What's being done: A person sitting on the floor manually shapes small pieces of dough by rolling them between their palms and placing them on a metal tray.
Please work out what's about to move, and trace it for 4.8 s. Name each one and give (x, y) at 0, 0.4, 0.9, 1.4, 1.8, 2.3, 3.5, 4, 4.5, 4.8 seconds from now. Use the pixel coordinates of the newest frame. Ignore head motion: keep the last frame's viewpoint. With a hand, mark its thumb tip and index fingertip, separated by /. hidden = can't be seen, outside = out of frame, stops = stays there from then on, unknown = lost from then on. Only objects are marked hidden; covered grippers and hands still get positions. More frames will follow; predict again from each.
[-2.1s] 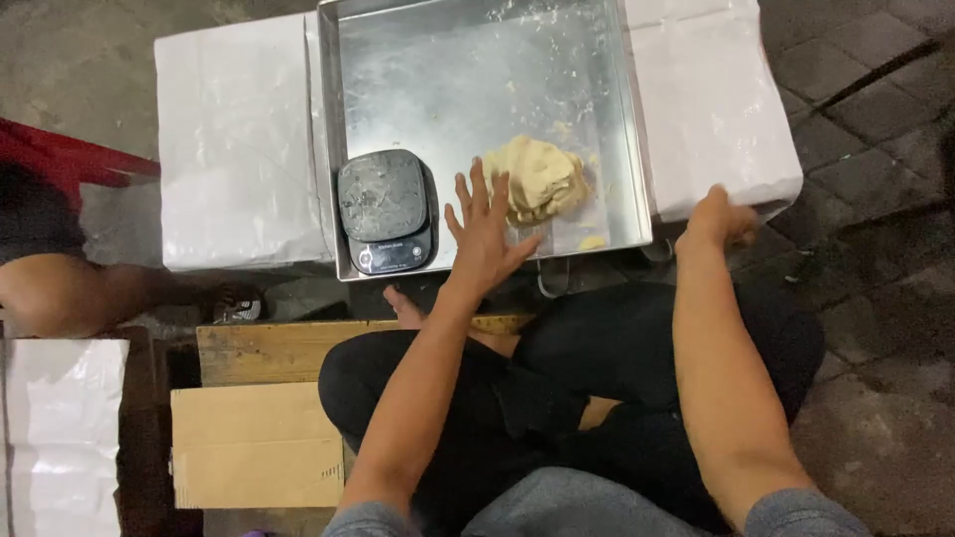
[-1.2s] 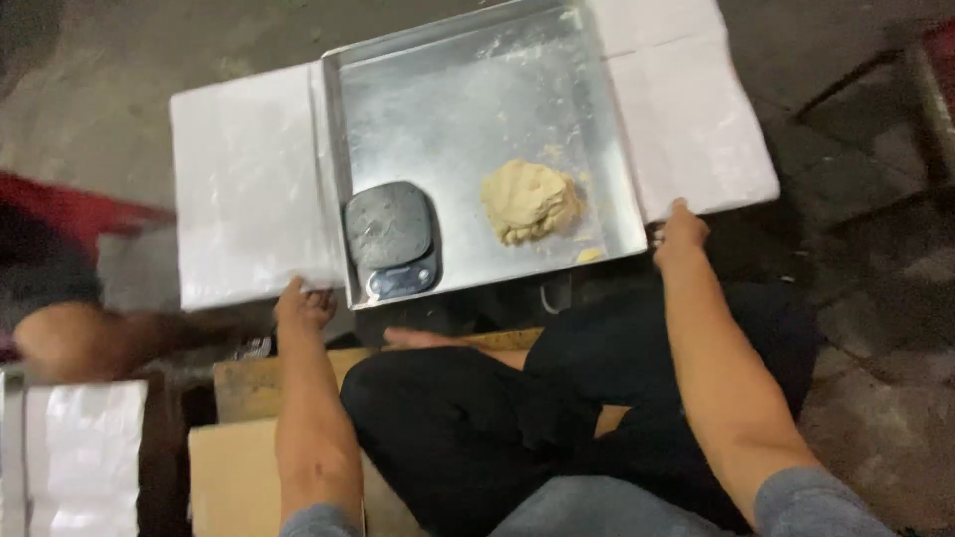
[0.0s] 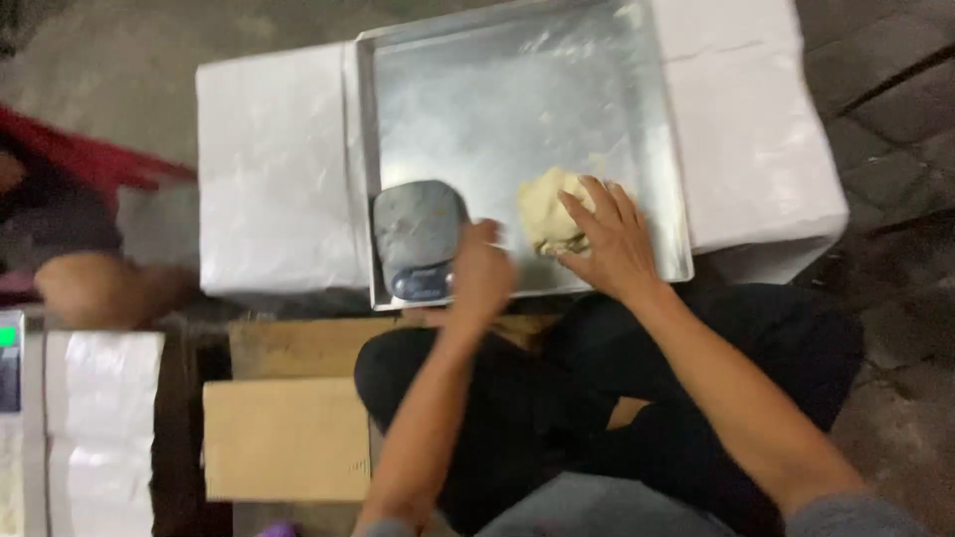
large lump of pale dough: (564, 212) (549, 187) (547, 172) (550, 166) (541, 162) (524, 150) (560, 184) (548, 155) (558, 180) (579, 176)
left hand: (490, 251)/(495, 232) (553, 296)/(543, 283) (540, 289)/(542, 282) (551, 291)/(548, 285) (547, 296)/(549, 289) (542, 287)/(546, 289) (540, 288)/(543, 286) (541, 291)/(537, 290) (539, 291)/(538, 275) (572, 218)/(547, 161)
right hand: (563, 252)/(562, 195) (529, 231)/(544, 169) (541, 216)/(574, 149) (563, 220)/(563, 140) (524, 182)/(549, 113) (512, 185)/(518, 138) (564, 228)/(594, 152) (539, 159)/(556, 122) (592, 208)/(570, 168) (612, 196)/(615, 161)

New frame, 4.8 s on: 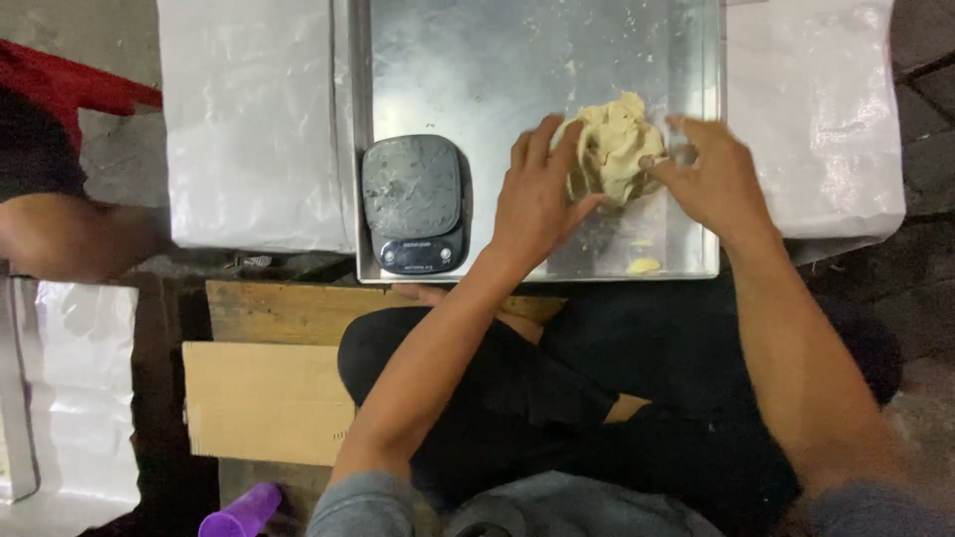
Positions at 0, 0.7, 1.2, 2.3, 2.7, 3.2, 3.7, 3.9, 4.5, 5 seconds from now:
large lump of pale dough: (613, 149) (611, 138) (585, 131) (599, 122) stops
small piece of dough: hidden (640, 167) (624, 159) (527, 133) (412, 153) (423, 168) (592, 123) (592, 125) (591, 120) (593, 112)
left hand: (598, 195)/(576, 125) (614, 187)/(615, 125) (626, 181)/(631, 132) (530, 134)/(525, 127) (406, 153)/(401, 146) (420, 167)/(411, 178) (578, 130)/(561, 110) (573, 120)/(576, 124) (577, 121)/(575, 114) (597, 124)/(590, 112)
right hand: (649, 169)/(660, 124) (643, 181)/(643, 159) (623, 167)/(630, 149) (625, 133)/(624, 165) (624, 125)/(627, 148) (628, 104)/(629, 101) (599, 119)/(606, 103) (600, 122)/(606, 102) (601, 116)/(605, 114) (590, 115)/(598, 95)

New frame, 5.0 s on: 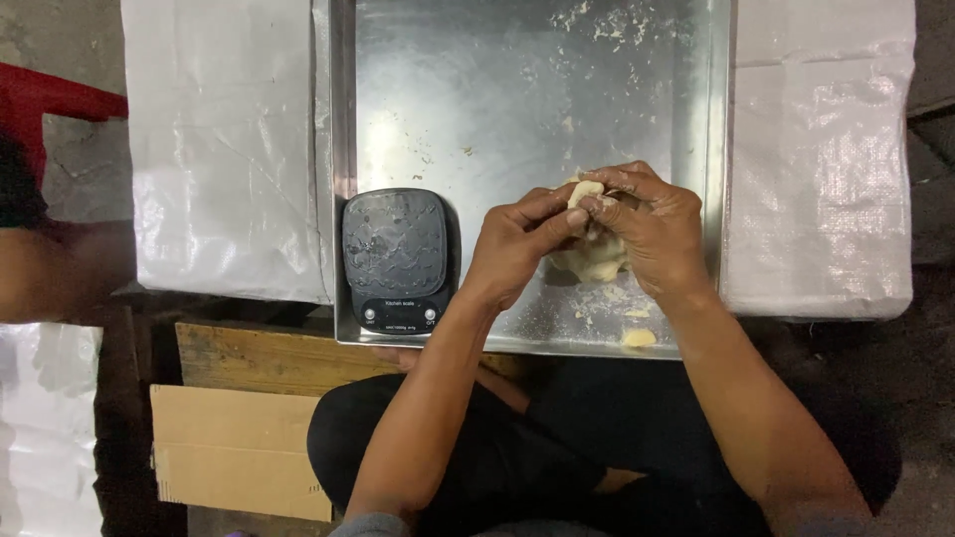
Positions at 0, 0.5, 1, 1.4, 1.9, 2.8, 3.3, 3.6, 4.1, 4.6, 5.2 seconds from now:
small piece of dough: (585, 195) (587, 199) (610, 184) hidden hidden hidden hidden hidden hidden hidden hidden
left hand: (587, 214)/(582, 190) (573, 202)/(566, 189) (570, 234)/(579, 218) (547, 204)/(563, 169) (599, 248)/(620, 195) (609, 240)/(642, 217) (571, 259)/(599, 185) (588, 272)/(615, 197) (613, 263)/(628, 187) (613, 257)/(606, 185) (620, 263)/(596, 183)
right hand: (581, 200)/(592, 175) (609, 201)/(608, 195) (631, 190)/(630, 171) (573, 224)/(590, 162) (624, 266)/(657, 144) (594, 292)/(639, 228) (649, 258)/(633, 138) (605, 296)/(589, 161) (642, 281)/(631, 160) (637, 242)/(622, 142) (643, 228)/(625, 144)

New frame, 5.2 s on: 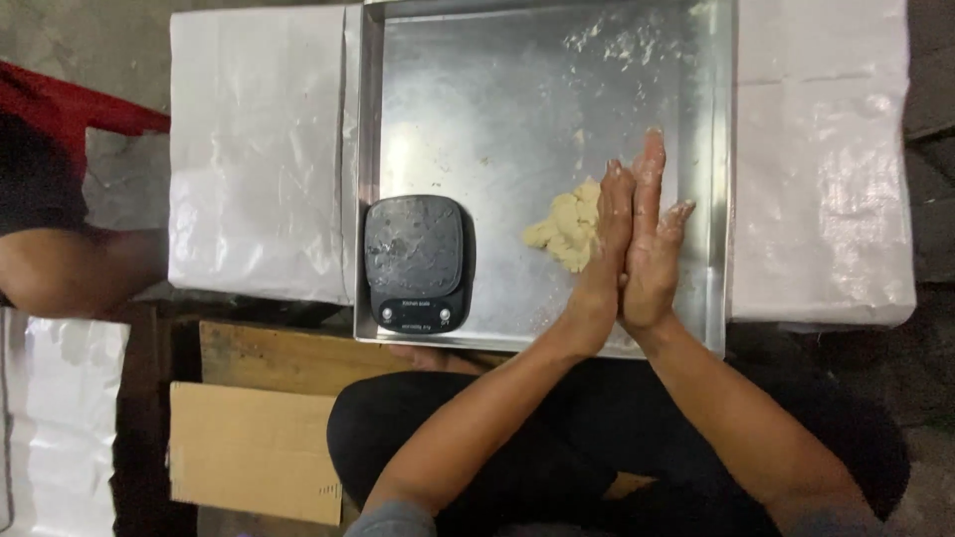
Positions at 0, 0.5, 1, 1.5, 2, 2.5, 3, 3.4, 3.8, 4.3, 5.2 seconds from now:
large lump of pale dough: (582, 225) (582, 225) (582, 225) (582, 225) (582, 225) (582, 225) (582, 225) (614, 238) (604, 237) (611, 245) (611, 250)
small piece of dough: hidden hidden (636, 264) (623, 256) (613, 250) (562, 167) (519, 97) stops
small piece of dough: hidden hidden hidden hidden hidden hidden hidden hidden (642, 207) (626, 200) (429, 226)
left hand: (647, 258)/(624, 182) (620, 244)/(625, 168) (551, 205)/(604, 163) (576, 218)/(618, 202) (596, 231)/(610, 210) (530, 106)/(540, 76) (494, 148)/(465, 106) (623, 269)/(604, 209) (639, 269)/(625, 210) (631, 260)/(594, 190) (417, 241)/(411, 217)
right hand: (675, 216)/(655, 142) (691, 208)/(649, 149) (726, 185)/(647, 132) (698, 209)/(661, 143) (721, 180)/(657, 139) (737, 152)/(697, 129) (650, 198)/(647, 171) (644, 211)/(639, 179) (630, 225)/(645, 201) (660, 208)/(646, 185) (613, 205)/(612, 187)

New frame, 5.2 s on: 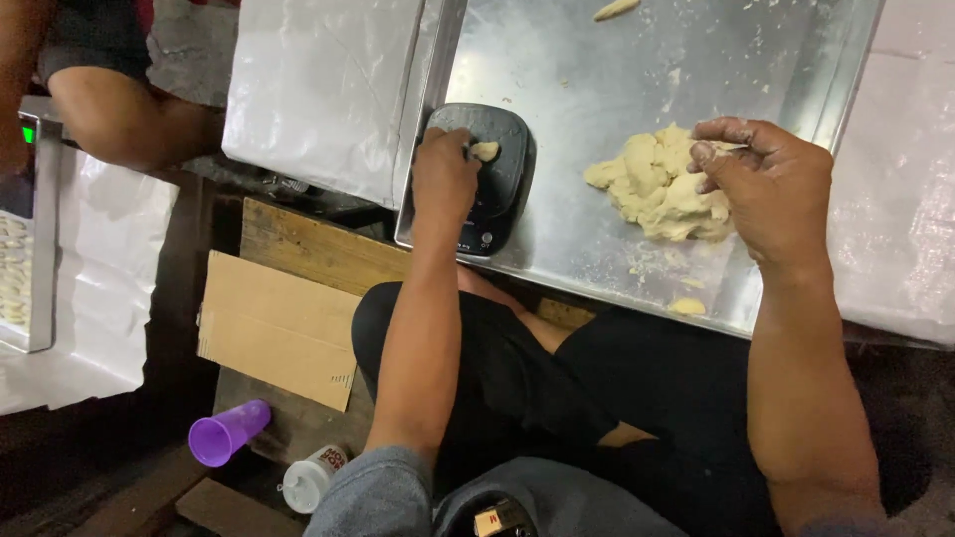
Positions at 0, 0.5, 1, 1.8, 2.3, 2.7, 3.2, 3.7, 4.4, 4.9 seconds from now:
small piece of dough: (483, 151) (635, 170) (671, 178) hidden hidden hidden hidden hidden hidden (612, 225)
left hand: (469, 163)/(468, 137) (614, 184)/(611, 169) (644, 181)/(641, 174) (647, 157)/(690, 130) (644, 171)/(700, 184) (645, 200)/(695, 183) (622, 194)/(649, 217) (578, 178)/(640, 99) (601, 196)/(660, 133) (553, 139)/(680, 120)
right hand: (699, 154)/(703, 133) (626, 192)/(640, 153) (664, 189)/(673, 168) (651, 210)/(664, 186) (593, 271)/(617, 145) (683, 212)/(744, 86) (634, 261)/(672, 142) (614, 269)/(674, 144) (759, 170)/(784, 85) (724, 130)/(741, 56)

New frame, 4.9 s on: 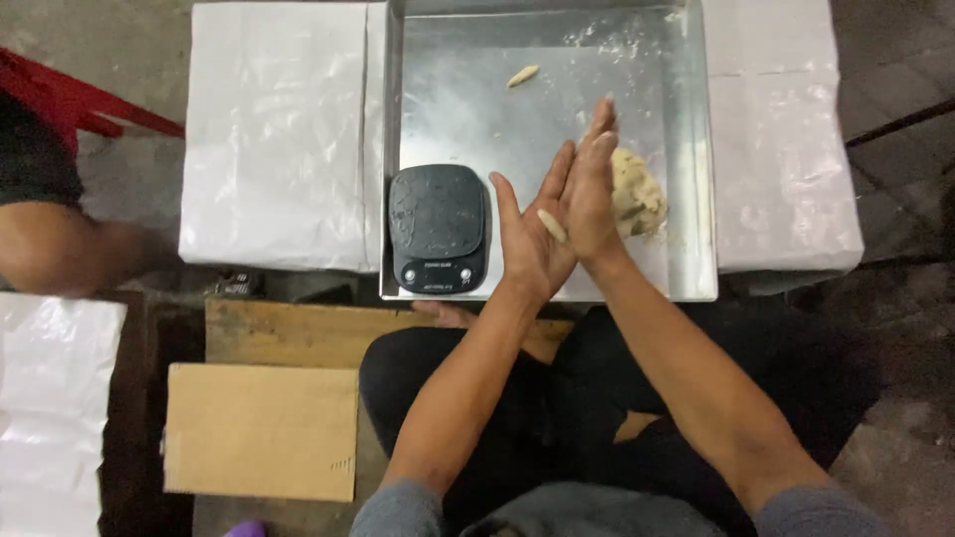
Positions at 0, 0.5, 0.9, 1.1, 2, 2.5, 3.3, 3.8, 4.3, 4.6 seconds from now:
small piece of dough: (551, 225) (541, 211) (545, 212) (548, 213) (500, 80) (533, 89) (542, 87) stops
small piece of dough: hidden hidden hidden hidden hidden hidden hidden hidden (661, 213) (633, 214)
left hand: (490, 175)/(577, 147) (466, 167)/(544, 122) (481, 168)/(553, 133) (478, 165)/(547, 132) (509, 79)/(501, 75) (539, 91)/(532, 84) (548, 94)/(544, 77) (590, 167)/(580, 127) (629, 238)/(643, 192) (645, 247)/(622, 190)
right hand: (608, 143)/(604, 101) (537, 221)/(543, 201) (543, 223)/(551, 202) (545, 221)/(556, 203) (677, 174)/(676, 153) (671, 162)/(670, 145) (670, 165)/(668, 153) (654, 202)/(660, 176) (663, 226)/(664, 202) (652, 213)/(641, 197)

